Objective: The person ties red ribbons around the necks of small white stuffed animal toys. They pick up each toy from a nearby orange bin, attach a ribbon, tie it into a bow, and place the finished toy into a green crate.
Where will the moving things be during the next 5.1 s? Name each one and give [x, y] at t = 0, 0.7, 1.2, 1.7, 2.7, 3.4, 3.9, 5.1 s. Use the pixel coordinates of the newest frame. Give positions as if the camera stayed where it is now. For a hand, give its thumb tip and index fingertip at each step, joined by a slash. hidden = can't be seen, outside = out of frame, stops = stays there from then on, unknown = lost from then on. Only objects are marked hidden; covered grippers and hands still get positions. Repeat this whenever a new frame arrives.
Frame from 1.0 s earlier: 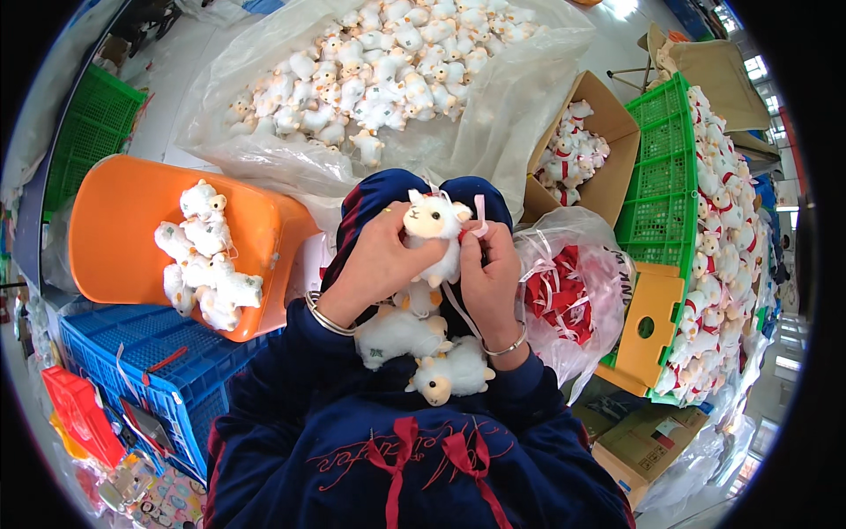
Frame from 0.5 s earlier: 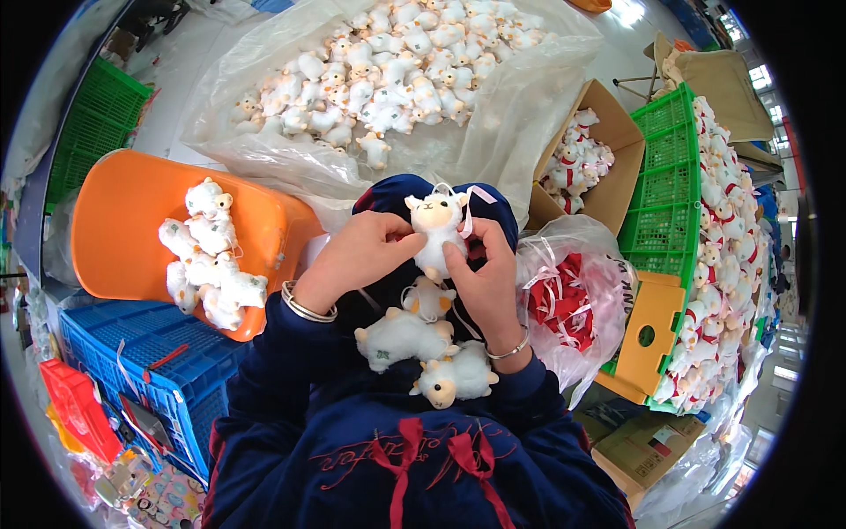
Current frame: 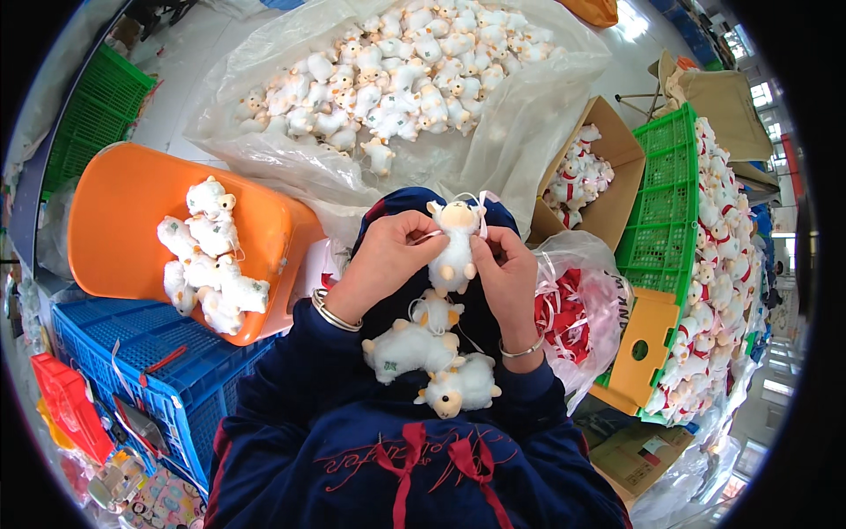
pink ribbon: [480, 225] [485, 230] [478, 243] [467, 211] [474, 225] [455, 229] [454, 254] [459, 250]
left hand: [443, 239]/[437, 239] [473, 240]/[473, 233] [470, 237]/[474, 230] [468, 234]/[461, 232] [466, 234]/[466, 224] [462, 231]/[458, 223] [463, 245]/[462, 239] [459, 247]/[461, 238]
right hand: [472, 241]/[475, 238] [485, 244]/[487, 238] [480, 236]/[474, 229] [479, 214]/[468, 208] [492, 218]/[499, 219] [470, 243]/[477, 249] [465, 237]/[465, 225] [481, 219]/[481, 240]

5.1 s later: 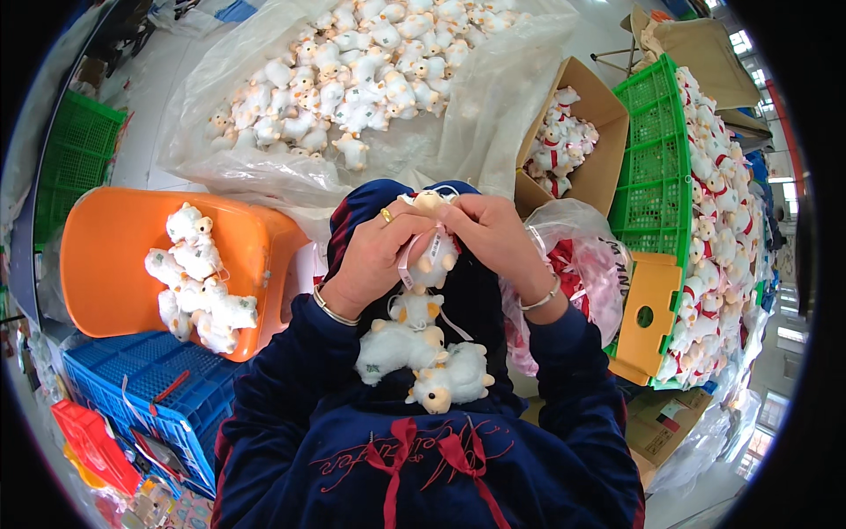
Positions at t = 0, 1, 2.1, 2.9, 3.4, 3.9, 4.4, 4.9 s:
pink ribbon: [434, 241] [433, 229] [417, 233] [436, 226] [443, 227] [454, 224] [451, 236] [453, 244]
left hand: [433, 238]/[432, 229] [431, 238]/[431, 227] [416, 233]/[421, 221] [429, 230]/[423, 233] [442, 233]/[444, 222] stops
right hand: [453, 205]/[457, 226] [460, 215]/[460, 202] [430, 236]/[436, 231] [441, 231]/[439, 225] [447, 219]/[447, 225] [462, 211]/[459, 215] [461, 275]/[473, 272] [454, 248]/[457, 249]

